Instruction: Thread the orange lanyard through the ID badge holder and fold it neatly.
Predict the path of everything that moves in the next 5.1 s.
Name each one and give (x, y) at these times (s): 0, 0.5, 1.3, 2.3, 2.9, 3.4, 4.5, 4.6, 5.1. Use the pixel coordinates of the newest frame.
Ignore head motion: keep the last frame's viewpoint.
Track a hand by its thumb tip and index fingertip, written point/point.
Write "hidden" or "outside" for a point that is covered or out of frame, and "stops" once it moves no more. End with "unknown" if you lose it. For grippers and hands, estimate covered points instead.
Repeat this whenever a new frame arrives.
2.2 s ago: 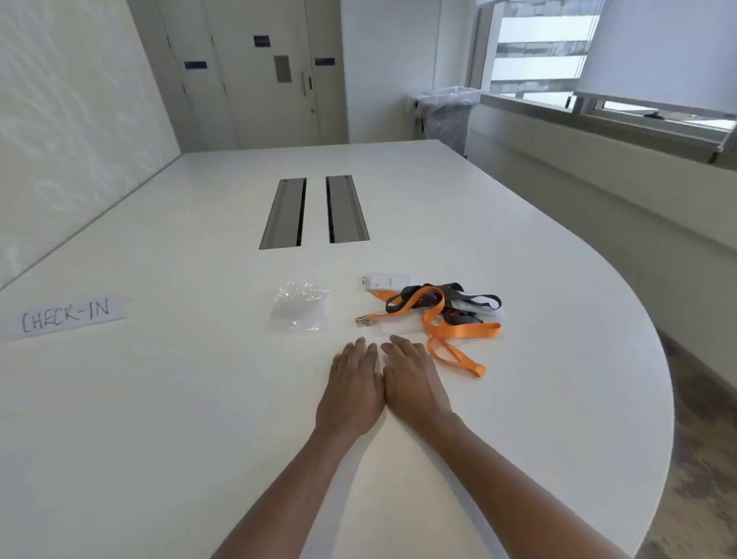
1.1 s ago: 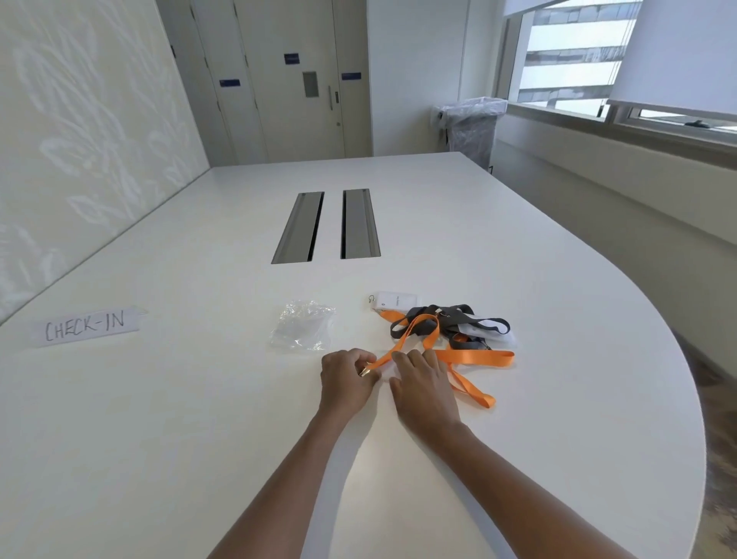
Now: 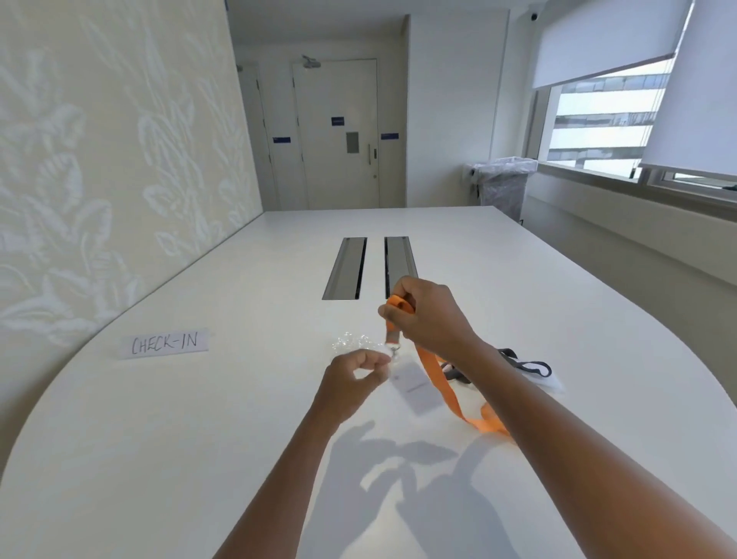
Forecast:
ID badge holder with orange lanyard: (415, 387) (384, 365) (374, 366) (363, 338) (371, 345) (378, 363) (410, 359) (405, 345) (378, 316)
left hand: (388, 364)/(389, 361) (404, 380)/(393, 359) (374, 377)/(369, 370) (354, 340)/(351, 342) (361, 346)/(354, 346) (377, 356)/(367, 361) (388, 359)/(385, 350) (384, 348)/(382, 336) (362, 313)/(357, 311)
right hand: (381, 306)/(398, 310) (379, 282)/(391, 287) (452, 337)/(456, 331) (396, 366)/(390, 374) (368, 406)/(361, 415) (368, 365)/(390, 359) (407, 332)/(409, 341) (410, 353)/(405, 363) (371, 382)/(376, 352)

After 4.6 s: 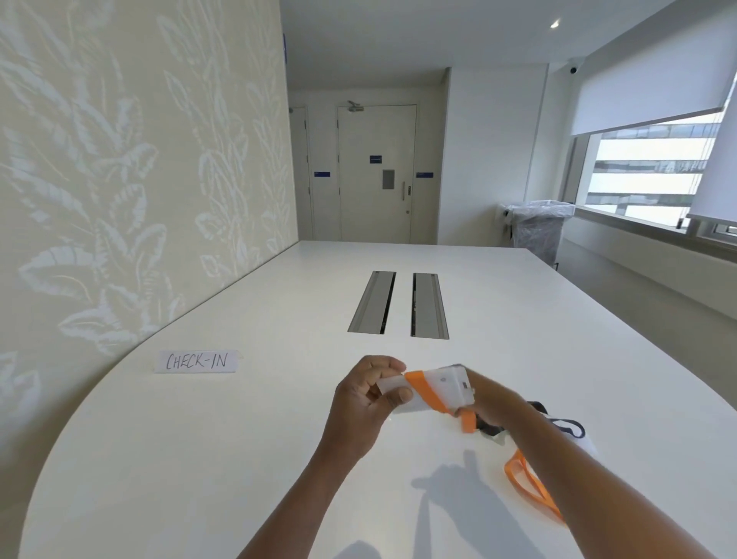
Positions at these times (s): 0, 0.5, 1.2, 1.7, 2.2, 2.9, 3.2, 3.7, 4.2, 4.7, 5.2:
ID badge holder with orange lanyard: (428, 390) (403, 357) (396, 362) (385, 388) (378, 445) (391, 478) (394, 484) (406, 482) (392, 419) (374, 402) (364, 414)
left hand: (407, 390)/(405, 378) (388, 353)/(383, 350) (383, 359)/(375, 355) (369, 387)/(361, 386) (365, 442)/(359, 444) (379, 471)/(374, 468) (382, 480)/(380, 476) (386, 474)/(384, 471) (373, 417)/(372, 418) (357, 402)/(354, 408) (351, 409)/(343, 411)
right hand: (433, 397)/(427, 407) (392, 424)/(399, 393) (400, 405)/(389, 420) (394, 438)/(389, 459) (400, 494)/(397, 521) (389, 423)/(397, 415) (384, 393)/(393, 390) (402, 428)/(403, 434) (401, 472)/(392, 459) (393, 484)/(390, 503) (394, 471)/(399, 464)

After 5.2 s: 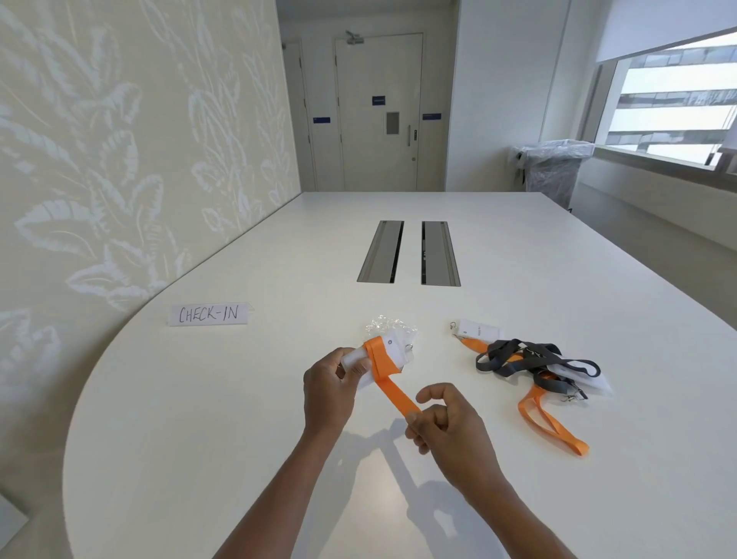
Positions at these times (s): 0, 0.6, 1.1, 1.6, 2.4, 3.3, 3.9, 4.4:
ID badge holder with orange lanyard: (379, 358) (404, 402) (422, 414) (426, 406) (423, 399) (444, 416) stops
left hand: (365, 354)/(358, 356) (399, 401)/(396, 395) (407, 421)/(413, 409) (407, 409)/(419, 383) (413, 406)/(413, 398) (421, 408)/(410, 421) (406, 414)/(405, 416) (421, 406)/(408, 419)
right hand: (411, 410)/(416, 404) (412, 375)/(410, 375) (414, 397)/(421, 403) (421, 389)/(431, 391) (434, 401)/(445, 391) (453, 411)/(454, 405) (445, 412)/(453, 401) (447, 410)/(455, 401)

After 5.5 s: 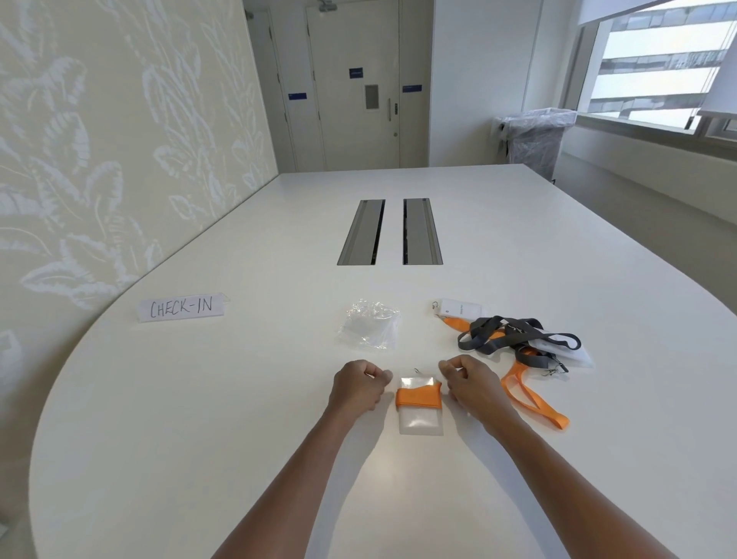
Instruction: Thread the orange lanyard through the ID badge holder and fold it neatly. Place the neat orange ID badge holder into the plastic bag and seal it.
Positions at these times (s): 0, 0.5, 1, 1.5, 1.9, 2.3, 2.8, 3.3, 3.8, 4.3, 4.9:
small clear plastic bag: (370, 324) (370, 324) (373, 319) (374, 325) (378, 326) (367, 335) (348, 383) (320, 399) (338, 401) stops
left hand: (386, 372)/(380, 379) (360, 354)/(359, 336) (380, 336)/(372, 324) (372, 339)/(372, 336) (362, 333)/(365, 333) (342, 337)/(349, 336) (315, 414)/(333, 394) (340, 414)/(343, 412) (358, 420)/(349, 417) (347, 422)/(350, 425) (347, 420)/(341, 430)
right hand: (443, 358)/(444, 370) (428, 341)/(421, 345) (403, 332)/(395, 324) (404, 334)/(392, 326) (410, 326)/(402, 331) (394, 306)/(381, 336) (371, 405)/(365, 410) (357, 419)/(353, 431) (366, 425)/(351, 430) (356, 419)/(355, 431) (370, 416)/(367, 431)

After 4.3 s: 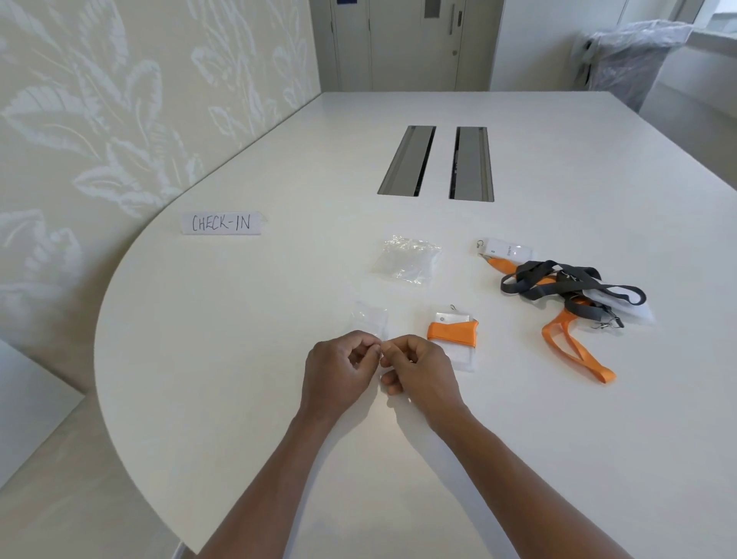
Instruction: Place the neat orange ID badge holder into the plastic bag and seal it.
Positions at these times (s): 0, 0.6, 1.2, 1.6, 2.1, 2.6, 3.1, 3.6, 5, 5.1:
ID badge holder with orange lanyard: (454, 338) (454, 338) (454, 338) (454, 338) (454, 338) (454, 338) (454, 338) (454, 338) (466, 348) (466, 346)
small clear plastic bag: (368, 325) (371, 328) (372, 325) (371, 342) (377, 354) (371, 351) (370, 348) (376, 350) (379, 353) (381, 353)
left hand: (378, 347)/(380, 350) (377, 345)/(371, 354) (365, 343)/(361, 343) (385, 350)/(369, 320) (400, 388)/(382, 299) (403, 385)/(375, 296) (386, 365)/(375, 320) (386, 363)/(376, 317) (389, 369)/(382, 323) (394, 372)/(387, 324)
right hand: (386, 345)/(384, 356) (400, 345)/(397, 358) (381, 339)/(389, 337) (399, 332)/(391, 344) (390, 333)/(382, 343) (382, 331)/(374, 338) (376, 328)/(379, 329) (451, 319)/(453, 292) (462, 345)/(462, 330) (460, 342)/(463, 328)

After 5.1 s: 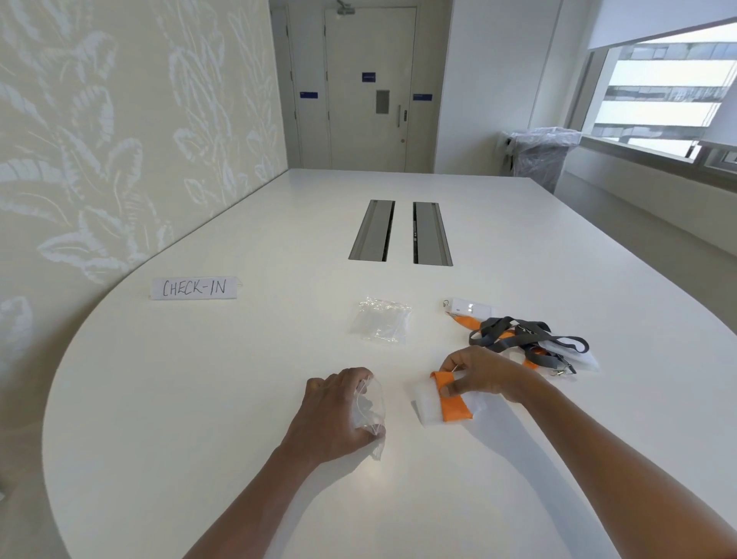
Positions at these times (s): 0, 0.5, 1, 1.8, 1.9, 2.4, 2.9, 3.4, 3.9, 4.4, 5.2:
ID badge holder with orange lanyard: (447, 399) (422, 392) (417, 396) (412, 390) (411, 388) (408, 389) (405, 392) (404, 394) (404, 393) (404, 392) (401, 383)
small clear plastic bag: (370, 410) (381, 405) (381, 401) (389, 397) (388, 396) (385, 397) (375, 413) stops
left hand: (382, 430)/(372, 381) (398, 436)/(382, 374) (403, 432)/(382, 369) (413, 423)/(390, 368) (414, 422)/(390, 368) (407, 414)/(392, 369) (376, 366)/(381, 373) (378, 365)/(384, 372) (384, 363)/(389, 367) (387, 367)/(387, 369) (380, 359)/(382, 362)
right hand: (440, 396)/(441, 382) (417, 388)/(418, 379) (414, 394)/(417, 384) (401, 383)/(405, 370) (400, 381)/(404, 370) (397, 388)/(404, 375) (394, 392)/(400, 377) (394, 394)/(401, 379) (391, 388)/(399, 374) (390, 377)/(401, 359) (414, 371)/(415, 355)

